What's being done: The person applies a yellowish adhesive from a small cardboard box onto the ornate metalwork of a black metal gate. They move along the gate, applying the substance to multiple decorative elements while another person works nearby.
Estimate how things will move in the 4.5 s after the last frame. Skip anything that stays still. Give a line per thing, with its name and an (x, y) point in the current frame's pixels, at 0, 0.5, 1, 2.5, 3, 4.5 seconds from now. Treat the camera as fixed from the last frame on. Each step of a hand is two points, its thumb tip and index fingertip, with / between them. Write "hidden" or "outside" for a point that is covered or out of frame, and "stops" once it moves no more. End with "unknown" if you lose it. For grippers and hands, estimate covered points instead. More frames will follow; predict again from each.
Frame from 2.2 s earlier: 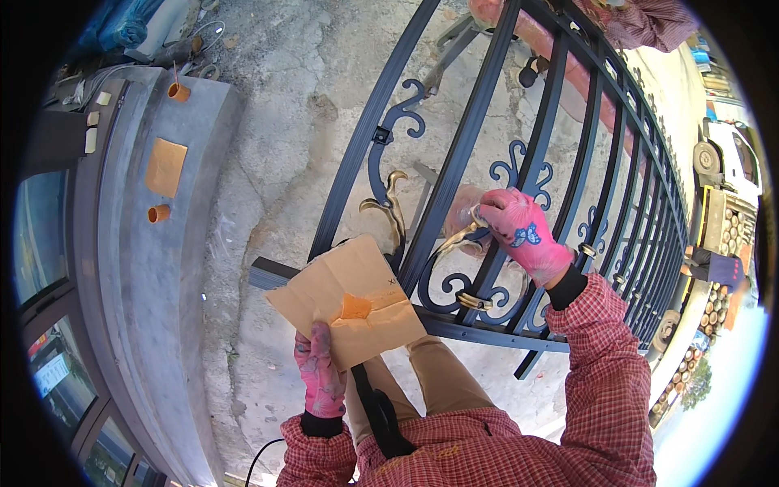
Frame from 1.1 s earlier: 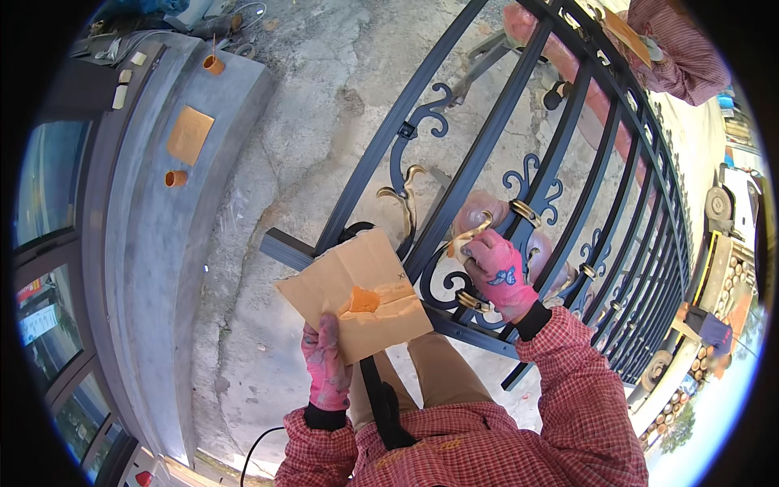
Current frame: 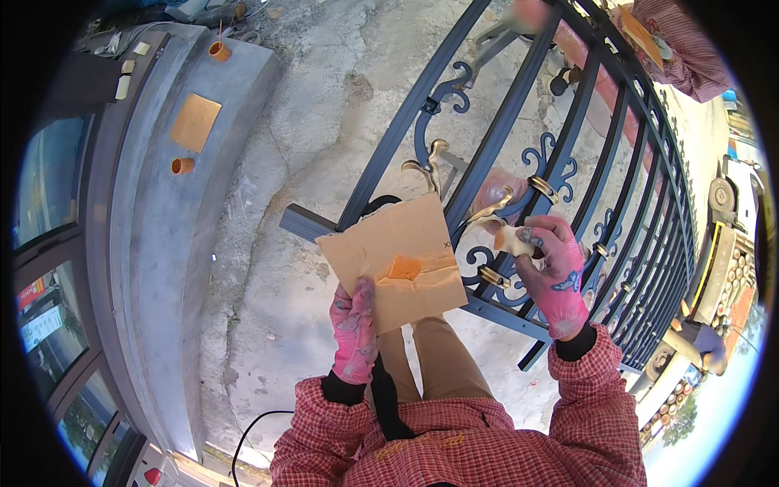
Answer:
cardboard piece with orange paint: (394, 263) (424, 264) (420, 262) (452, 260) (466, 256) (484, 284)
small pale sponge: (512, 241) (480, 281) (552, 194) (555, 203) (556, 200) (531, 290)
left hand: (362, 287)/(364, 270) (387, 282)/(389, 269) (390, 281)/(390, 267) (428, 277)/(420, 261) (446, 274)/(437, 258) (458, 303)/(456, 285)
right hand: (517, 257)/(520, 237) (495, 297)/(497, 276) (557, 204)/(555, 190) (569, 220)/(572, 207) (563, 215)/(567, 202) (540, 307)/(544, 288)

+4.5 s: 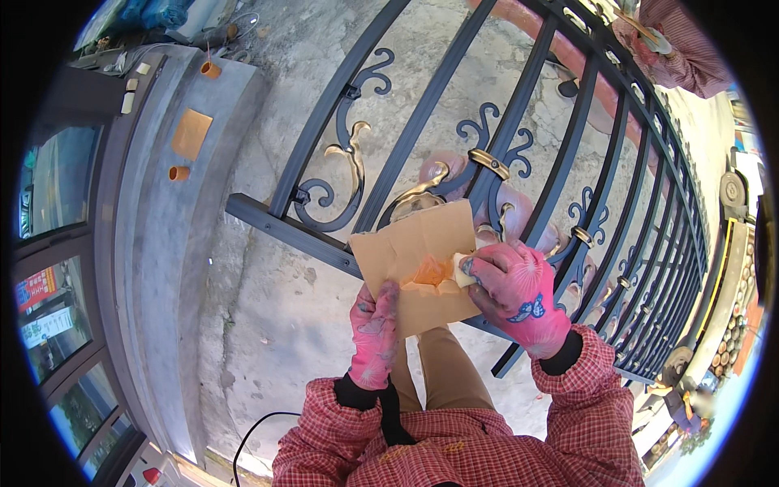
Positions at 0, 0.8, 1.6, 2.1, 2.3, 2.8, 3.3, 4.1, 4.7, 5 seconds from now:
cardboard piece with orange paint: (417, 268) (382, 307) (404, 316) (410, 319) (412, 320) (411, 321) (426, 307) (401, 313) (396, 310) (394, 310)
small pale sponge: (463, 269) (523, 200) (513, 206) (510, 234) (504, 241) (503, 239) (462, 312) (489, 235) stops
left hand: (386, 287)/(387, 269) (351, 326)/(352, 310) (379, 341)/(374, 321) (386, 345)/(382, 326) (389, 346)/(384, 329) (387, 348)/(383, 333) (407, 335)/(404, 319) (379, 339)/(378, 329) (374, 337)/(372, 325) (372, 336)/(371, 325)
right hand: (479, 290)/(476, 265) (526, 215)/(523, 198) (524, 216)/(520, 203) (521, 245)/(516, 235) (516, 249)/(514, 238) (512, 256)/(508, 247) (483, 321)/(471, 308) (496, 249)/(499, 237) (499, 249)/(501, 238) (504, 252)/(504, 240)

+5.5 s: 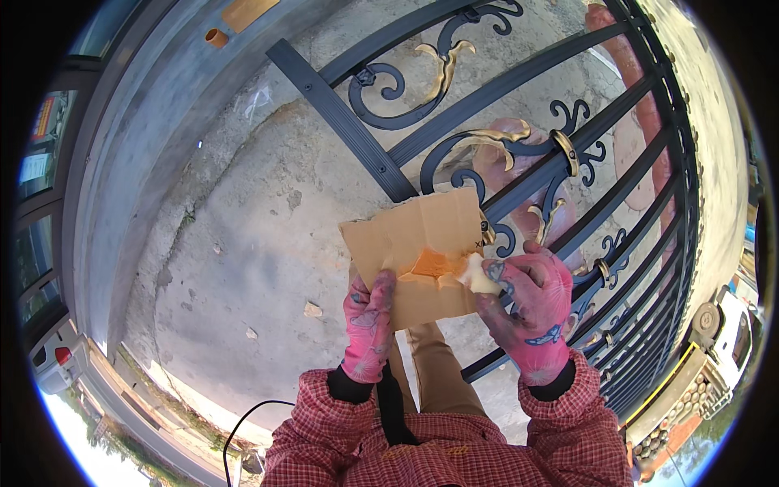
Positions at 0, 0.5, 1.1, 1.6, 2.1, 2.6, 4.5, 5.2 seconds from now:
cardboard piece with orange paint: (415, 257) (380, 261) (371, 261) (374, 262) (375, 266) (379, 267) (422, 290) (461, 315)
small pale sponge: (478, 274) (495, 247) (489, 225) (481, 213) (501, 239) (497, 245) (555, 301) (520, 353)
left hand: (382, 279)/(384, 262) (348, 288)/(350, 273) (337, 286)/(339, 274) (337, 288)/(338, 275) (338, 289)/(341, 276) (344, 288)/(345, 271) (386, 314)/(383, 295) (429, 329)/(433, 314)
right hand: (487, 293)/(492, 267) (498, 268)/(504, 245) (503, 230)/(495, 210) (496, 227)/(489, 208) (510, 266)/(505, 247) (506, 269)/(502, 252) (551, 321)/(572, 300) (514, 368)/(526, 351)

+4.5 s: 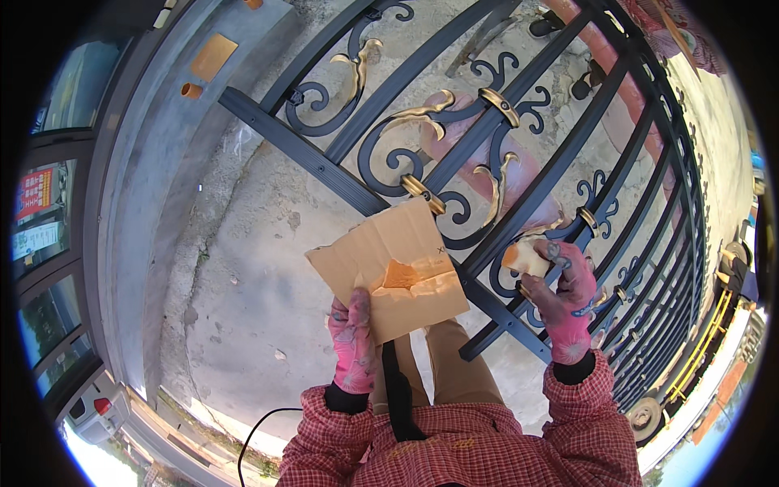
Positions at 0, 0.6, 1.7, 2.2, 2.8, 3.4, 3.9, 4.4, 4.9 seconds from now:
cardboard piece with orange paint: (389, 270) (433, 289) (440, 287) (439, 289) (431, 294) (427, 294) (428, 294) (437, 291) (476, 287)
small pale sponge: (525, 257) (496, 317) (567, 208) (568, 209) (552, 218) (539, 241) (522, 251) (539, 244) (519, 295)
left hand: (357, 297)/(356, 281) (401, 306)/(405, 292) (414, 311)/(407, 291) (412, 316)/(405, 296) (404, 318)/(400, 299) (400, 318)/(397, 301) (401, 319)/(398, 301) (412, 317)/(406, 299) (451, 319)/(446, 298)
right hand: (527, 279)/(541, 252) (495, 335)/(501, 314) (575, 218)/(569, 207) (571, 223)/(567, 209) (557, 232)/(557, 218) (542, 258)/(546, 242) (532, 264)/(538, 251) (547, 251)/(551, 238) (534, 311)/(533, 294)

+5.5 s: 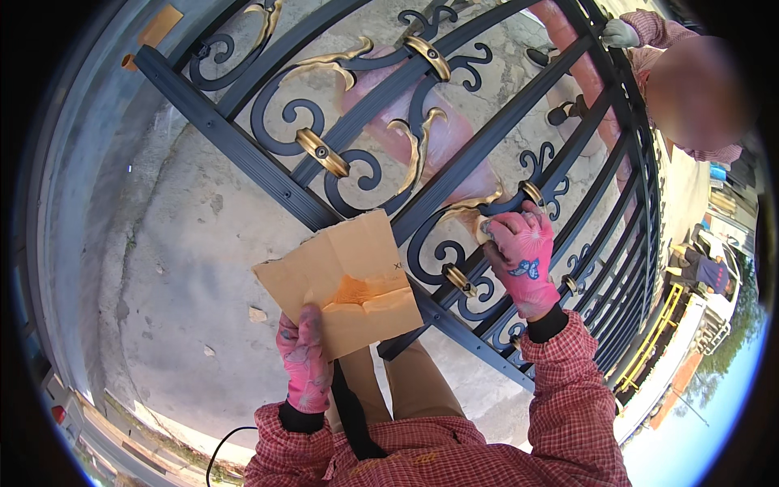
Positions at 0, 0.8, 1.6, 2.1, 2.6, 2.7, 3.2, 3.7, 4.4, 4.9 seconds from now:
cardboard piece with orange paint: (341, 284) (341, 288) (369, 287) (380, 284) (391, 282) (394, 281) (404, 283) (433, 286) (418, 308) (390, 306)
small pale sponge: (482, 229) (494, 243) (540, 186) (548, 210) (550, 216) (545, 210) (541, 219) (558, 247) (547, 275) (532, 241)
left hand: (305, 311)/(307, 297) (307, 313)/(309, 294) (340, 319)/(332, 296) (352, 315)/(340, 291) (365, 310)/(352, 285) (368, 312)/(355, 286) (380, 312)/(369, 289) (408, 313)/(395, 292) (389, 332)/(382, 314) (363, 333)/(353, 308)
right hand: (497, 246)/(497, 229) (504, 252)/(505, 232) (555, 197)/(541, 185) (561, 217)/(553, 208) (557, 230)/(556, 222) (555, 225)/(555, 217) (549, 232)/(551, 221) (562, 261)/(571, 241) (543, 292)/(552, 274) (542, 249)/(544, 234)

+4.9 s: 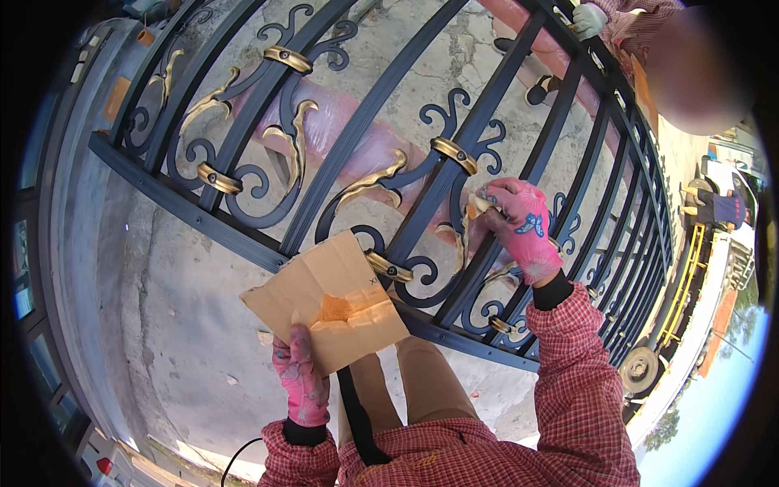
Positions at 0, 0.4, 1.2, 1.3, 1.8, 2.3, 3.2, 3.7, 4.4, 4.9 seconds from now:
cardboard piece with orange paint: (325, 303) (326, 302) (330, 306) (328, 306) (317, 308) (320, 310) (345, 327) (358, 331) (336, 342) (332, 349)
small pale sponge: (478, 205) (486, 199) (475, 240) (459, 255) (469, 253) (453, 239) (475, 231) (433, 314) (399, 265) (373, 245)
left hand: (295, 332)/(292, 310) (294, 330)/(291, 308) (299, 336)/(295, 314) (297, 337)/(295, 315) (289, 337)/(285, 316) (288, 338)/(288, 317) (322, 359)/(312, 336) (339, 366)/(331, 348) (321, 376)/(320, 362) (317, 379)/(318, 366)
right hand: (494, 211)/(490, 193) (494, 215)/(493, 193) (485, 255)/(481, 241) (476, 267)/(472, 252) (478, 266)/(473, 252) (465, 256)/(463, 239) (489, 243)/(483, 230) (451, 324)/(445, 301) (421, 271)/(399, 263) (397, 248)/(371, 248)

